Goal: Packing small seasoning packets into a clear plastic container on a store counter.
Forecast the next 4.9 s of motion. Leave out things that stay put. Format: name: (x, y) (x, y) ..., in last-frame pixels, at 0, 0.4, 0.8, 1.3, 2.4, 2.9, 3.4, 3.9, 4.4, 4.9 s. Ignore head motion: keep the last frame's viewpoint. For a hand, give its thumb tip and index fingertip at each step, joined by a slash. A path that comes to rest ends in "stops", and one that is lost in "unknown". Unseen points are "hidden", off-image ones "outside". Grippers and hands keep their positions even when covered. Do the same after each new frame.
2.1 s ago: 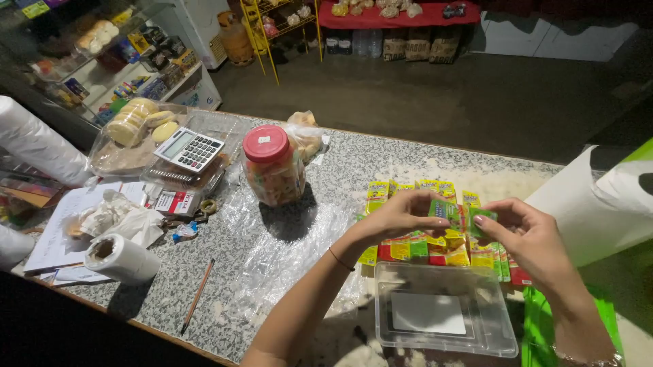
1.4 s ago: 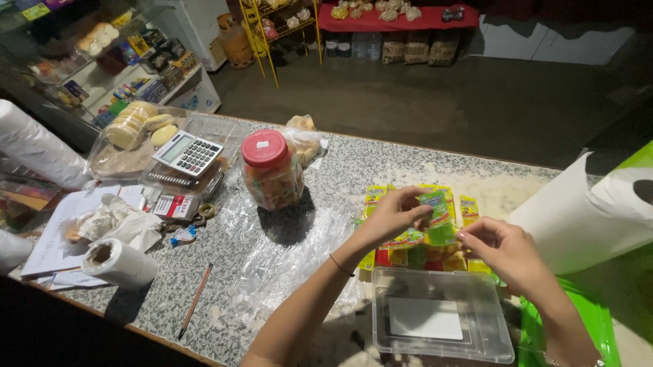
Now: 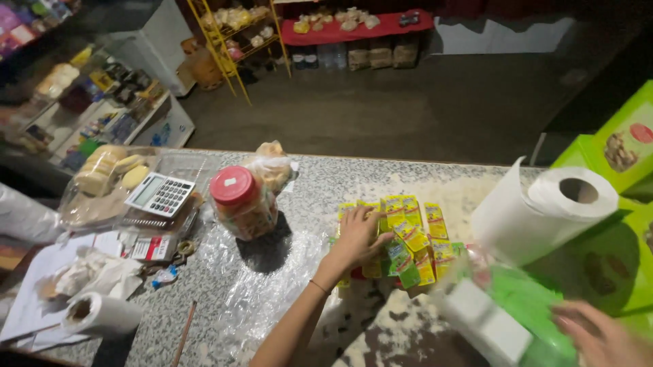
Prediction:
clear plastic container: (505, 318) (533, 298) stops
green seasoning packet: hidden hidden hidden hidden (454, 255) (404, 212) (367, 202) (360, 203) stops
green seasoning packet: (334, 248) (334, 248) hidden hidden (327, 279) hidden hidden hidden (318, 279) (353, 236)
green seasoning packet: (403, 265) (403, 265) hidden hidden (394, 319) stops
pile of colorful seasoning packets: (396, 242) (396, 242) (392, 241) (386, 253) (404, 293) (382, 296) stops
left hand: (393, 234)/(386, 215) (405, 235)/(393, 218) (401, 261)/(388, 215) (402, 282)/(386, 230) (401, 283)/(385, 252) (384, 274)/(379, 253) (372, 270)/(377, 255) (336, 262)/(329, 252) (323, 259)/(318, 264) (346, 220)/(345, 216)

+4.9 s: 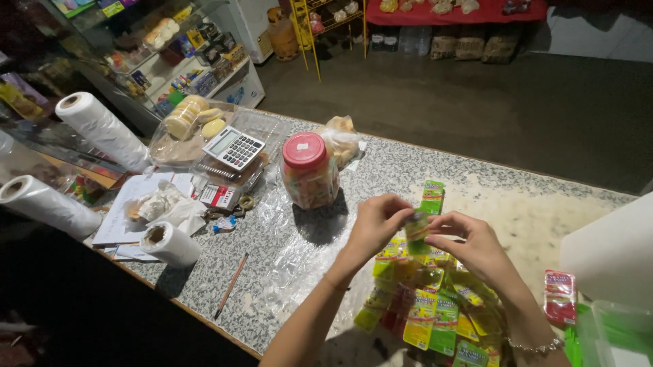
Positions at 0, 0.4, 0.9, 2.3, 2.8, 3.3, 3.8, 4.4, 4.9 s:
green seasoning packet: (416, 230) (463, 208) (456, 205) (447, 202) stops
green seasoning packet: (445, 324) (445, 324) (445, 324) (443, 325) (445, 313) (462, 226) (487, 208) (479, 203) (468, 209)
left hand: (413, 212)/(411, 207) (417, 189)/(416, 182) (404, 189)/(406, 183) (419, 203)/(417, 200) (430, 215)/(430, 212) (451, 246)/(456, 234) (451, 238)/(450, 224) (469, 266)/(474, 261) (466, 260)/(470, 254)
right hand: (428, 240)/(429, 227) (463, 223)/(464, 210) (458, 212)/(461, 203) (442, 315)/(458, 299) (449, 295)/(469, 291) (486, 227)/(488, 215) (476, 223)/(479, 212) (481, 217)/(491, 202) (482, 217)/(486, 208)

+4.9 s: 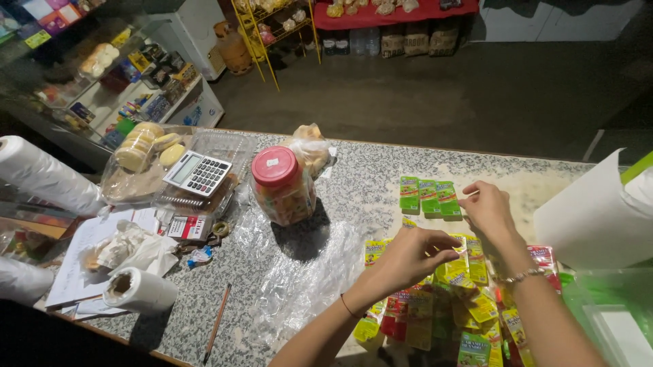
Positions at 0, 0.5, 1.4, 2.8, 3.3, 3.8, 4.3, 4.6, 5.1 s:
green seasoning packet: (448, 199) (444, 194) (444, 194) (444, 194) (444, 194) (445, 185) stops
yellow seasoning packet: hidden hidden (408, 230) (407, 220) (403, 215) (402, 210) (401, 209) (401, 208) (403, 219)
left hand: (457, 252)/(459, 245) (435, 233)/(438, 224) (458, 278)/(444, 239) (400, 247)/(407, 231) (405, 248)/(412, 222) (401, 245)/(408, 219) (400, 242)/(408, 218) (396, 238)/(407, 220) (356, 200)/(370, 193)
right hand: (460, 204)/(462, 195) (467, 324)/(468, 313) (477, 296)/(484, 289) (422, 223)/(411, 205) (432, 220)/(402, 190) (446, 217)/(424, 183) (453, 216)/(443, 182) (458, 213)/(452, 189) (453, 257)/(460, 233)

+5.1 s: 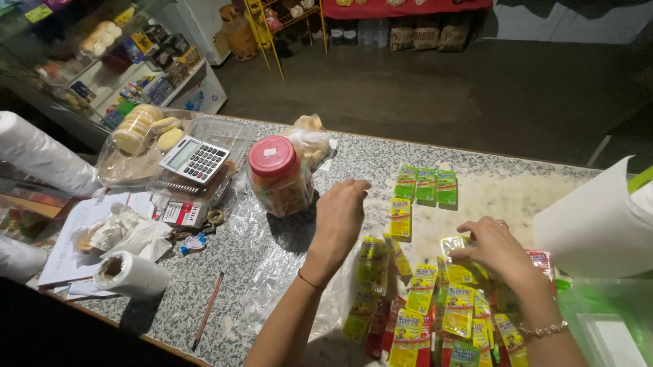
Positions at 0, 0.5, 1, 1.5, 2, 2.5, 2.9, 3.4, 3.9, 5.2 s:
green seasoning packet: hidden hidden hidden hidden hidden hidden hidden (461, 256) (482, 205) (466, 194)
yellow seasoning packet: (457, 260) (458, 264) (444, 225) (430, 220) (424, 224) stops
left hand: (354, 195)/(369, 189) (384, 209)/(391, 207) (426, 249)/(434, 251) (427, 254)/(437, 238) (393, 215)/(417, 201) (384, 202)/(405, 190) (393, 206)/(411, 200) (461, 249)/(462, 250) (448, 232)/(441, 213) (421, 216)/(424, 208)
right hand: (450, 258)/(458, 234) (453, 243)/(456, 246) (452, 221)/(450, 211) (448, 227)/(442, 209) (446, 289)/(444, 273) (461, 306)/(425, 288) (455, 319)/(448, 315) (467, 239)/(466, 229) (485, 210)/(488, 194) (485, 185)/(483, 177)

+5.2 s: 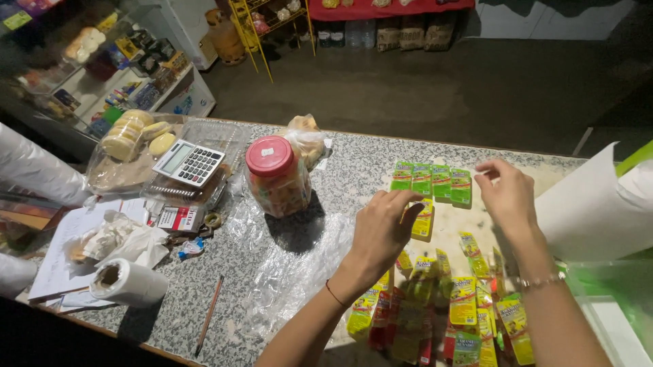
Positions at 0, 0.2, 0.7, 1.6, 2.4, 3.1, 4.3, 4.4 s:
yellow seasoning packet: (472, 254) (472, 254) (466, 256) (445, 228) (441, 224) (446, 221) stops
left hand: (420, 209)/(422, 201) (425, 211)/(423, 205) (429, 251)/(443, 242) (409, 258)/(414, 226) (410, 259)/(411, 229) (399, 252)/(408, 215) (395, 253)/(409, 217) (393, 251)/(409, 216)
right hand: (478, 178)/(476, 170) (477, 223)/(474, 216) (474, 273)/(451, 232) (454, 219)/(448, 211) (441, 236)/(445, 213) (462, 216)/(464, 193) (475, 215)/(477, 194) (475, 215)/(478, 193)

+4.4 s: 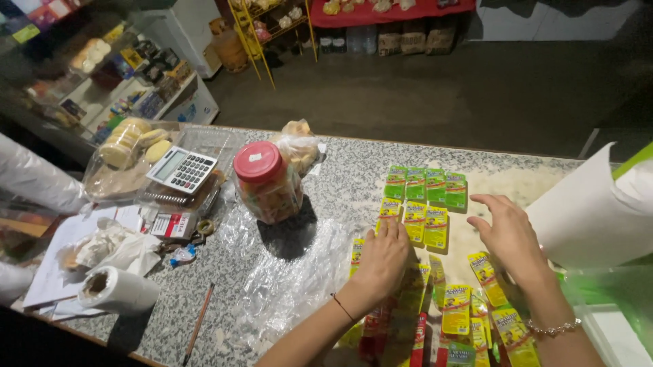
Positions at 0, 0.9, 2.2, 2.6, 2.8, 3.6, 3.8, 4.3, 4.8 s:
yellow seasoning packet: (488, 278) (488, 278) (461, 224) stops
yellow seasoning packet: hidden hidden hidden hidden (437, 279) (433, 278) (432, 244) (409, 207) (394, 210)
left hand: (386, 256)/(402, 220) (388, 257)/(404, 219) (402, 250)/(432, 230) (395, 230)/(417, 220) (382, 222)/(406, 215) (396, 230)/(397, 233) (422, 243)/(425, 239) (407, 229)/(397, 215) (408, 222)/(383, 215)
right hand: (469, 218)/(472, 196) (472, 268)/(471, 243) (486, 212)/(487, 197) (515, 225)/(524, 216) (504, 246)/(505, 232) (447, 284)/(446, 271) (440, 254)/(435, 243) (436, 228)/(437, 210) (412, 285)/(421, 258)

